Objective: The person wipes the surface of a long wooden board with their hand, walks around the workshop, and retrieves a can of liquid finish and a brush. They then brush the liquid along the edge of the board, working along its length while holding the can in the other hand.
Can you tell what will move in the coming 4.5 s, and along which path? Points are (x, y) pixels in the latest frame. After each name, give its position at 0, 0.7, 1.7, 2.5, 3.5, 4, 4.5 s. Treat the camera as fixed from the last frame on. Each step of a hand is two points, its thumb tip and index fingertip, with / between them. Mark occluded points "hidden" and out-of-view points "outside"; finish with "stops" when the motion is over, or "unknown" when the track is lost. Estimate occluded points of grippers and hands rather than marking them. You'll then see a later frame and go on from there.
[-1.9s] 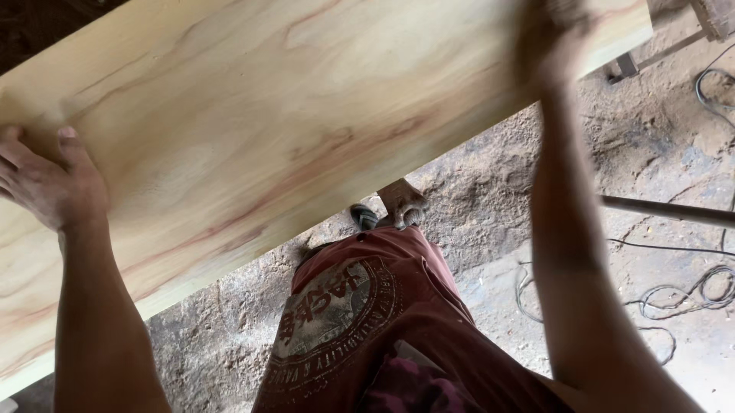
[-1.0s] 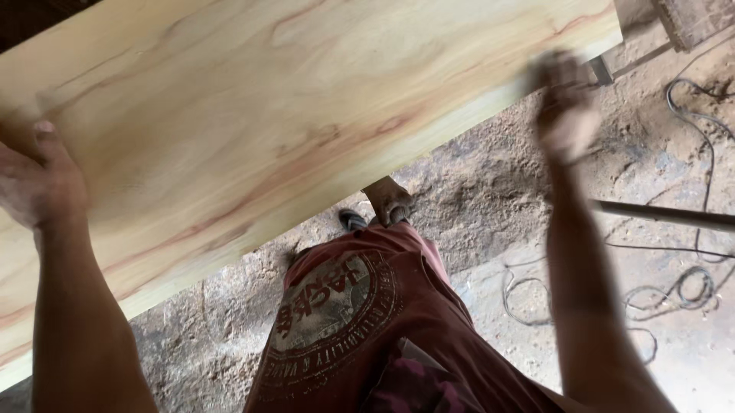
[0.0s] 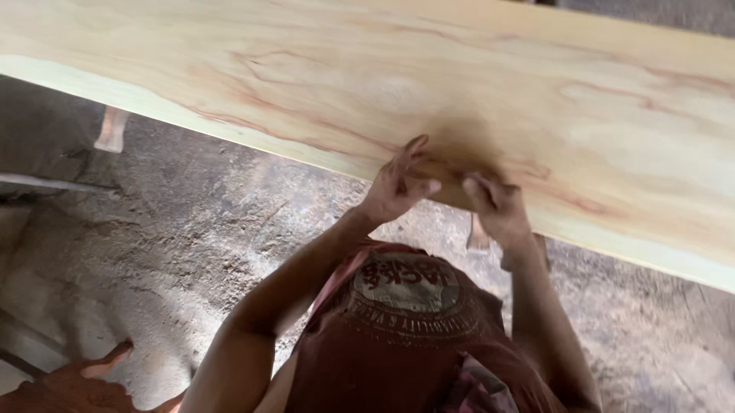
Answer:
small piece of sandpaper: (450, 184) (200, 50) (152, 79) (27, 407) outside hidden hidden
left hand: (440, 184)/(430, 131) (205, 48)/(194, 21) (173, 84)/(171, 66) (40, 406)/(46, 408) (27, 278)/(31, 290) outside outside
right hand: (473, 183)/(476, 159) (447, 84)/(466, 72) (436, 49)/(450, 28) unknown

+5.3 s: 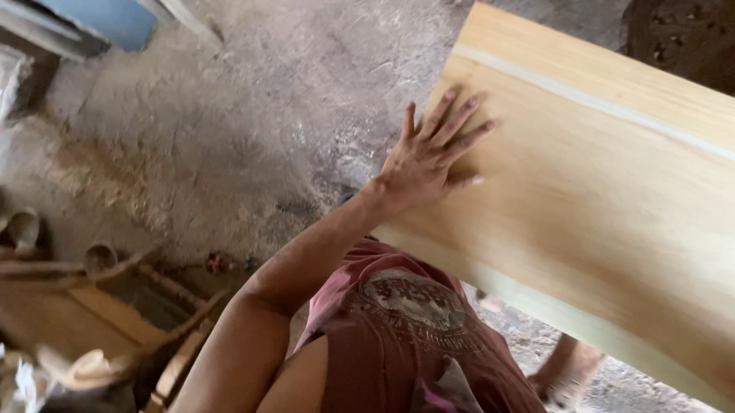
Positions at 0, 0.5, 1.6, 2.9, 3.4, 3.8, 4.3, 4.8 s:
left hand: (482, 183)/(493, 124) (345, 125)/(360, 126) outside outside outside unknown
right hand: (645, 197)/(660, 197) (574, 170)/(584, 181) outside outside outside outside outside outside

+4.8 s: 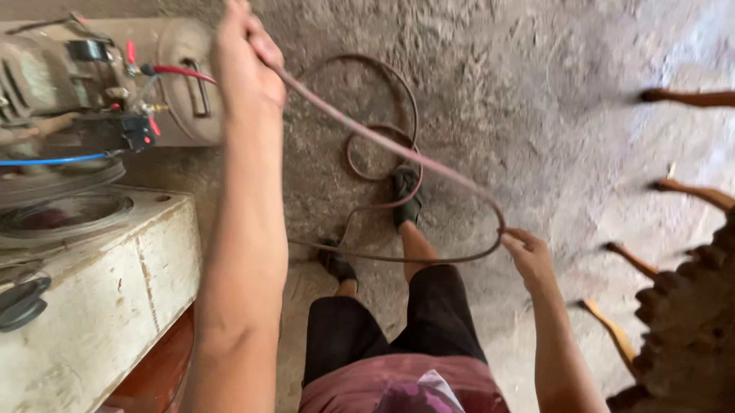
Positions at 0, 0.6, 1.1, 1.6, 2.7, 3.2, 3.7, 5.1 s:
red air hose: (402, 155) (389, 159) (357, 150) (373, 192) (593, 238) outside outside outside
right hand: (503, 211)/(495, 210) (531, 19)/(548, 23) (553, 85)/(561, 76) (465, 188)/(484, 167) outside unknown

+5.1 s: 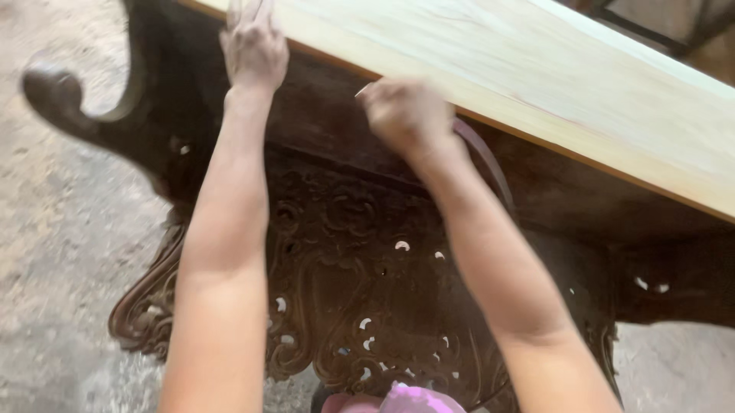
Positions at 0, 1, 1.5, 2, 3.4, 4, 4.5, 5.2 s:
red air hose: (488, 161) (457, 133) (435, 316) outside outside outside outside outside
left hand: outside (284, 105)/(288, 127) (287, 287)/(284, 288) outside outside outside outside outside
right hand: (366, 85)/(376, 104) (319, 86)/(348, 100) (330, 367)/(343, 357) outside outside outside outside outside

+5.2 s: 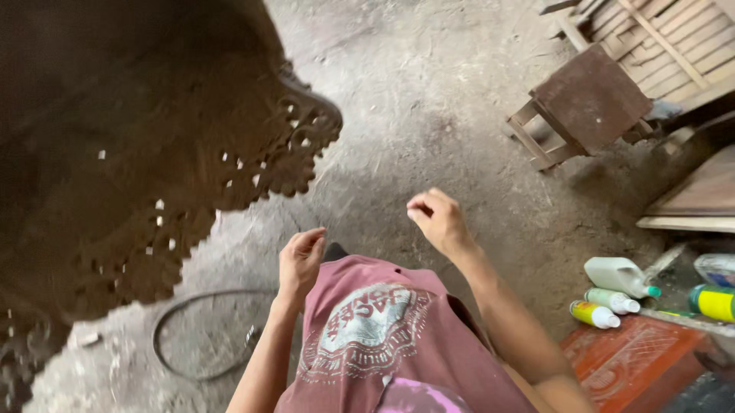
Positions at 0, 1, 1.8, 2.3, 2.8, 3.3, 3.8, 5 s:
left hand: (321, 241)/(320, 232) outside outside outside outside outside outside outside
right hand: (411, 212)/(415, 210) (485, 9)/(486, 8) outside outside outside outside outside outside

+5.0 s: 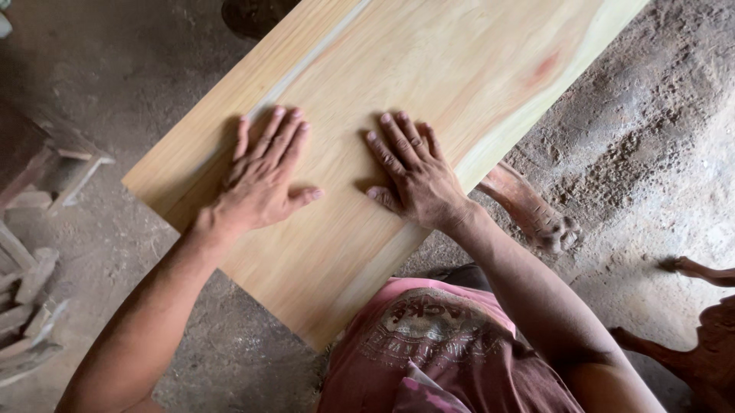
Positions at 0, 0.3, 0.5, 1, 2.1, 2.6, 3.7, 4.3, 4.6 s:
left hand: (319, 194)/(299, 119) (426, 125)/(413, 55) (511, 123)/(511, 51) (595, 41)/outside outside outside outside outside outside
right hand: (367, 189)/(369, 129) (439, 221)/(428, 191) (523, 241)/(521, 202) (697, 317)/(706, 337) outside outside outside outside outside

